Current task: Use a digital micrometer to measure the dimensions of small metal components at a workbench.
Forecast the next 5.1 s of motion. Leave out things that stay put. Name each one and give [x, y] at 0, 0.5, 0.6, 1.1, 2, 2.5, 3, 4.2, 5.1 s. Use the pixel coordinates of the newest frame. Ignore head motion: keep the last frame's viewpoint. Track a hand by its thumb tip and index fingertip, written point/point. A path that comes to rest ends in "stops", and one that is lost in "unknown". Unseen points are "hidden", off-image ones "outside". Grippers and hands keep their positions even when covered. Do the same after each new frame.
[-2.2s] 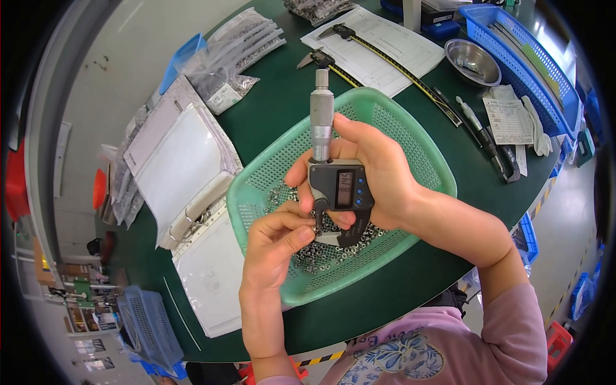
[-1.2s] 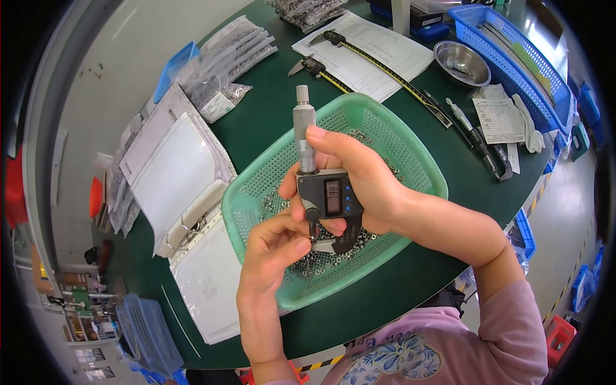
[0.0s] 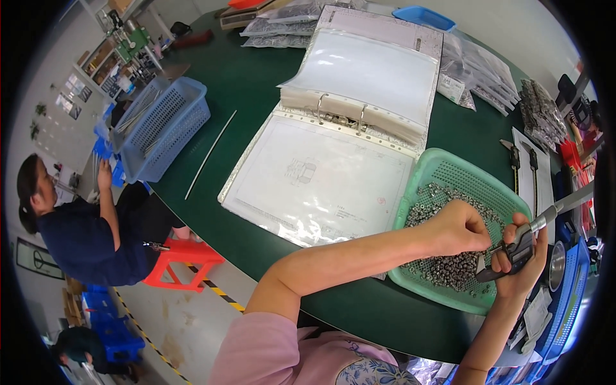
digital micrometer: [521, 246] [513, 246] [513, 244] [511, 246] [513, 246] [513, 246] [514, 246] [512, 248] [537, 246]
small metal nut: hidden hidden [477, 242] [470, 247] [467, 250] [467, 251] [467, 251] hidden hidden
left hand: [486, 247]/[482, 247] [477, 237]/[479, 237] [475, 238]/[476, 240] [470, 243]/[469, 245] [467, 248]/[467, 247] [466, 249]/[468, 247] [466, 250]/[468, 247] [469, 231]/[463, 229] [494, 246]/[486, 254]
right hand: [542, 225]/[516, 214] [544, 225]/[511, 216] [544, 224]/[510, 215] [542, 224]/[507, 216] [545, 223]/[505, 216] [543, 223]/[505, 218] [545, 222]/[502, 220] [540, 228]/[507, 222] [557, 225]/[537, 213]

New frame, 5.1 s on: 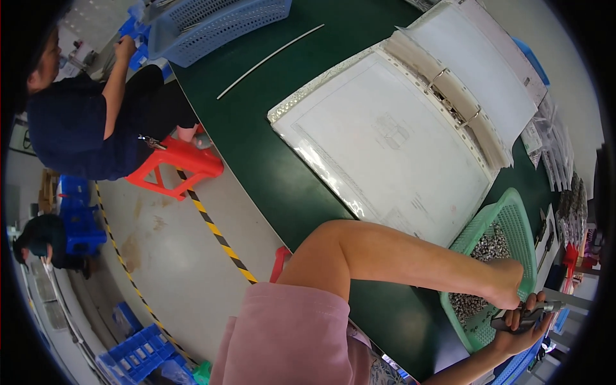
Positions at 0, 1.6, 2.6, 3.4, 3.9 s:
digital micrometer: [527, 319] [524, 305] [520, 308] [521, 309] [524, 311]
small metal nut: hidden hidden [494, 279] [491, 293] [489, 291]
left hand: [506, 300]/[498, 303] [490, 252]/[502, 248] [495, 278]/[492, 278] [491, 292]/[494, 290] [489, 289]/[493, 287]
right hand: [547, 313]/[542, 293] [547, 309]/[540, 281] [543, 302]/[529, 288] stops

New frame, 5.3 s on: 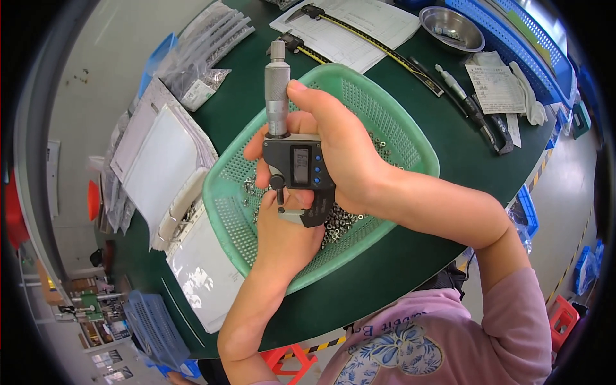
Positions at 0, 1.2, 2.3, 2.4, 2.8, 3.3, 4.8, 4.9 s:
digital micrometer: [293, 160] [297, 172] [294, 173] [291, 170] [296, 162] [293, 158] [296, 171] [295, 172]
left hand: [316, 214]/[323, 196] [277, 229]/[269, 224] [279, 227]/[282, 220] [276, 223]/[279, 218] [306, 213]/[296, 191] [322, 195]/[307, 174] [282, 231]/[279, 217] [281, 233]/[279, 218]
right hand: [297, 83]/[257, 157] [306, 85]/[258, 172] [287, 97]/[260, 179] [286, 95]/[254, 175] [304, 87]/[258, 157] [298, 86]/[256, 156] [301, 90]/[259, 172] [299, 92]/[259, 175]

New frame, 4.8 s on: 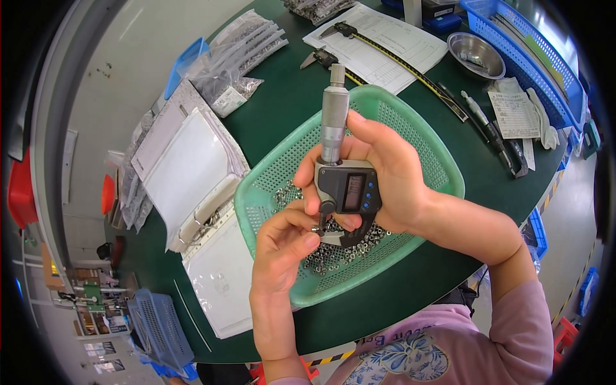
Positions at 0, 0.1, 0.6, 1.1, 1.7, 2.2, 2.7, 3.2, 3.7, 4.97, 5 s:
digital micrometer: [344, 183] [342, 184] [340, 187] [339, 192] [340, 171] [324, 177] [343, 185] [343, 186] [344, 187] [344, 168] [346, 168]
left hand: [316, 241]/[314, 226] [315, 242]/[314, 228] [321, 247]/[318, 233] [319, 239]/[321, 229] [349, 224]/[343, 202] [322, 215]/[311, 208] [308, 238]/[301, 235] [316, 239]/[307, 234] [318, 241]/[310, 236] [324, 217]/[317, 199] [337, 219]/[331, 200]
right hand: [354, 108]/[306, 181] [351, 110]/[305, 183] [341, 114]/[305, 190] [336, 122]/[304, 196] [354, 103]/[305, 163] [344, 104]/[300, 168] [358, 105]/[305, 180] unknown

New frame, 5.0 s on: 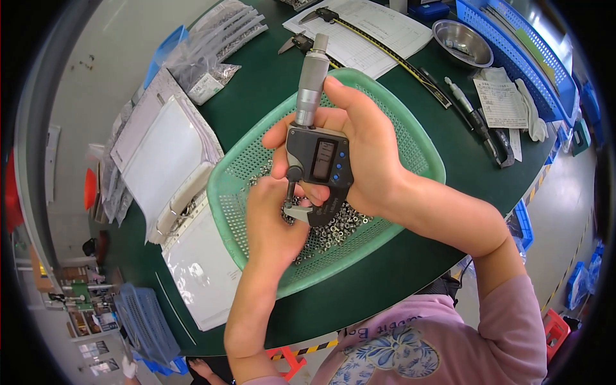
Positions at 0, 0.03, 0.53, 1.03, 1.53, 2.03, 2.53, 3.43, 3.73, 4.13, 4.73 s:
digital micrometer: [316, 152] [318, 152] [322, 152] [308, 166] [302, 168] [310, 176] [469, 122] [420, 143] [428, 147] stops
green plastic basket of metal parts: [325, 185] [325, 185] [325, 185] [325, 185] [325, 185] [325, 185] [319, 181] [266, 111] [265, 102] stops
white printed paper form: [360, 36] [360, 36] [360, 36] [360, 36] [360, 36] [360, 36] [360, 36] [360, 36] [360, 36] [348, 31] [374, 14]
small metal nut: hidden hidden [284, 205] [291, 217] [296, 217] hidden hidden hidden hidden hidden hidden
left hand: [299, 204]/[291, 185] [313, 206]/[306, 186] [299, 205]/[294, 199] [289, 228]/[279, 220] [293, 229]/[284, 221] [284, 220]/[272, 216] [344, 260]/[325, 254] [285, 148]/[264, 156] [298, 143]/[272, 126] [397, 58]/[379, 43] [377, 56]/[358, 40]
right hand: [336, 75]/[276, 143] [336, 76]/[276, 143] [336, 76]/[275, 146] [324, 88]/[275, 163] [313, 89]/[277, 170] [312, 94]/[265, 171] [443, 86]/[444, 103] [397, 132]/[413, 129] [392, 63]/[408, 65] [388, 27]/[394, 20] outside

